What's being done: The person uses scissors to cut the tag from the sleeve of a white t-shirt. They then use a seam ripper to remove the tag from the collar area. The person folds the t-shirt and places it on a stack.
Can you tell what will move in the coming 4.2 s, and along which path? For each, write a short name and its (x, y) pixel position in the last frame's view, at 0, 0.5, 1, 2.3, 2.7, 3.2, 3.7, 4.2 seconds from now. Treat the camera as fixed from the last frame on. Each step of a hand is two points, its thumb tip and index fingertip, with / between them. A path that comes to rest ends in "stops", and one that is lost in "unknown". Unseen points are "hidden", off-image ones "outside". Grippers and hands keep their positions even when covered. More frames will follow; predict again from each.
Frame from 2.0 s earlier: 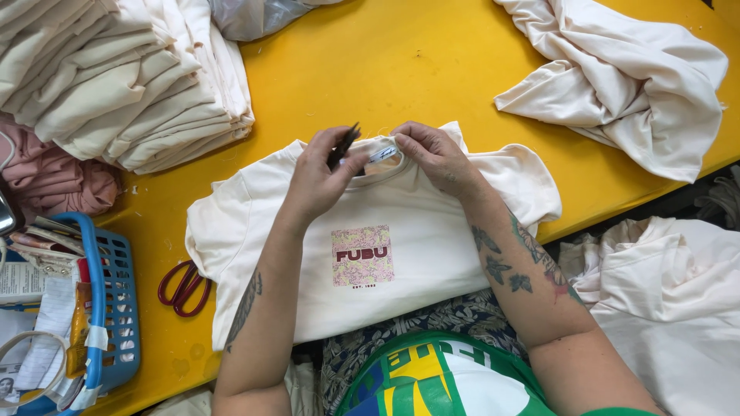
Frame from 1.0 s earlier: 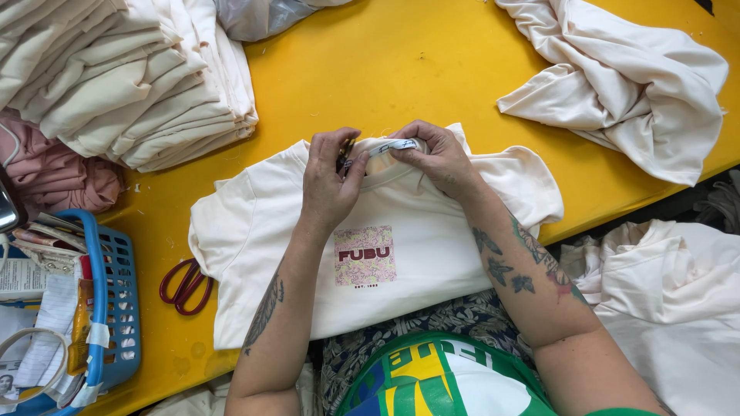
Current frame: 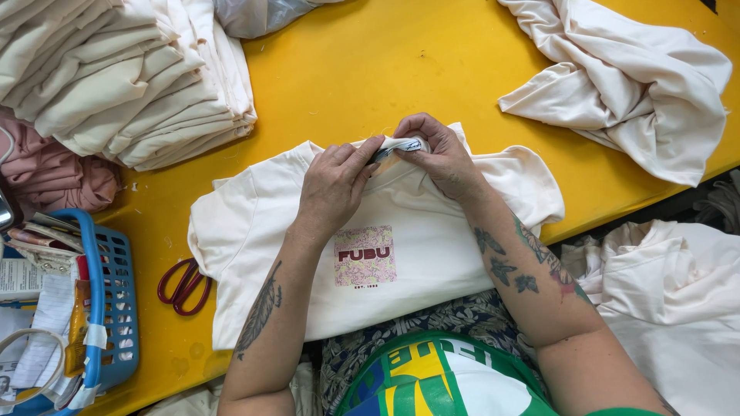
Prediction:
small black thread snips: (373, 158) (372, 159) (372, 160) (352, 155) (365, 162) (381, 156) stops
left hand: (375, 162)/(381, 135) (375, 161)/(382, 138) (376, 161)/(383, 140) (374, 158)/(366, 128) (382, 157)/(379, 141) (382, 149)/(381, 147) (372, 162)/(378, 137) (373, 158)/(382, 136)
right hand: (396, 150)/(400, 131) (393, 151)/(397, 128) (393, 151)/(394, 130) (395, 146)/(396, 128) (392, 146)/(393, 139) (390, 154)/(391, 149) stops

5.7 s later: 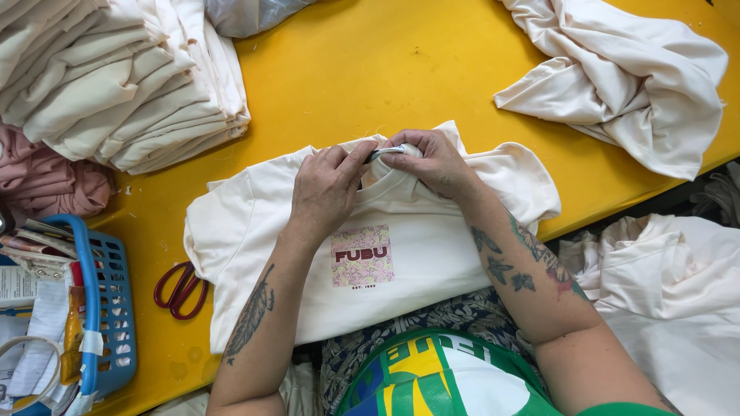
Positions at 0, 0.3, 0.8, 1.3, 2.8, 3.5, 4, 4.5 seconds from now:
left hand: (367, 163)/(376, 142) (372, 163)/(380, 140) (366, 164)/(376, 137) (372, 162)/(384, 139) (372, 163)/(373, 157) (358, 165)/(363, 149) (363, 163)/(366, 151) (366, 164)/(371, 150)

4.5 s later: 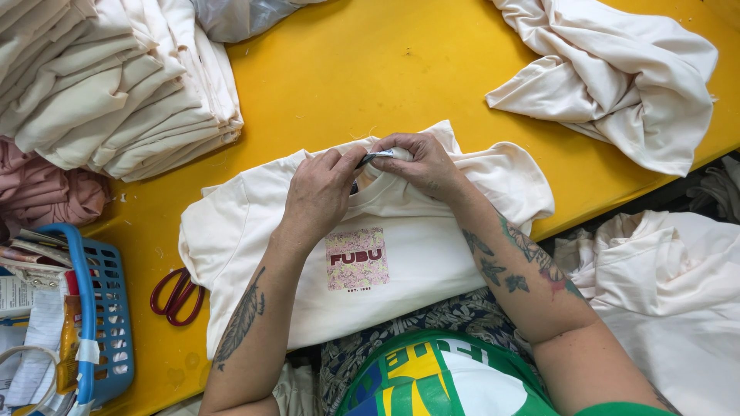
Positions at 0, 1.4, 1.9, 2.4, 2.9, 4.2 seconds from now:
small black thread snips: (361, 162) (357, 159) (291, 153) (239, 170) (248, 168) (255, 177)
left hand: (360, 165)/(365, 152) (351, 165)/(360, 147) (315, 157)/(287, 144) (264, 168)/(266, 169) (272, 166)/(277, 169) (280, 167)/(272, 158)
right hand: (370, 162)/(368, 154) (372, 159)/(370, 150) (386, 146)/(381, 141) (415, 129)/(401, 120) (317, 173)/(297, 146) (299, 162)/(298, 158)

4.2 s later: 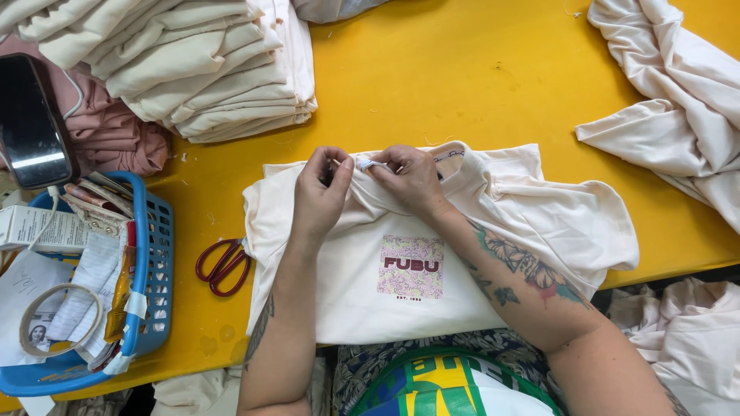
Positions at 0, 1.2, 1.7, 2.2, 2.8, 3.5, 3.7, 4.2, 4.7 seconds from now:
small black thread snips: (328, 172) (368, 165) stops
left hand: (355, 167)/(348, 156) (357, 170)/(370, 148) stops

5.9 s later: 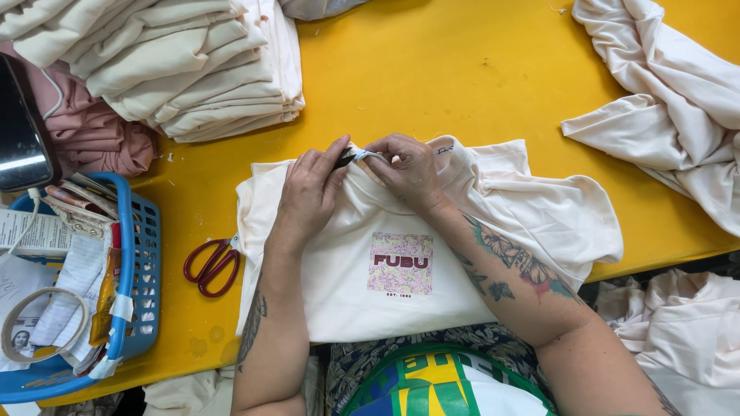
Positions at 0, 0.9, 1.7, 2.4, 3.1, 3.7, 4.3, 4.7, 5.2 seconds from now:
small black thread snips: (343, 159) (341, 165) (319, 189) (343, 191) (338, 192) (340, 192) (337, 193) (310, 210) (304, 220)
left hand: (343, 166)/(346, 134) (357, 174)/(352, 136) (335, 190)/(321, 157) (345, 198)/(342, 180) (344, 198)/(336, 178) (342, 197)/(338, 177) (341, 198)/(336, 181) (336, 192)/(316, 179) (308, 192)/(321, 210)
right hand: (367, 152)/(363, 148) (370, 153)/(369, 151) (354, 166)/(350, 173) (348, 171)/(344, 177) (349, 174)/(344, 179) (346, 175)/(342, 179) (348, 178)/(342, 180) (347, 178)/(340, 183) (359, 165)/(359, 173)

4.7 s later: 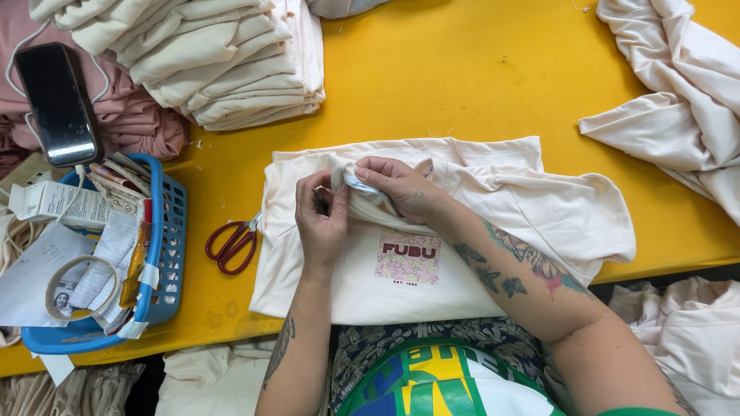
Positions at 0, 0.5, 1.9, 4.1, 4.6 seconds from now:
cream FUBU t-shirt: (416, 235) (416, 233) (418, 241) (409, 204) (437, 90)
small black thread snips: (321, 201) (314, 210) (291, 209) hidden (214, 203)
left hand: (347, 184)/(329, 171) (320, 183)/(331, 201) (307, 181)/(308, 187) (7, 85)/(1, 62) (305, 231)/(307, 201)
right hand: (358, 172)/(352, 177) (371, 160)/(371, 168) (475, 210)/(470, 226) unknown

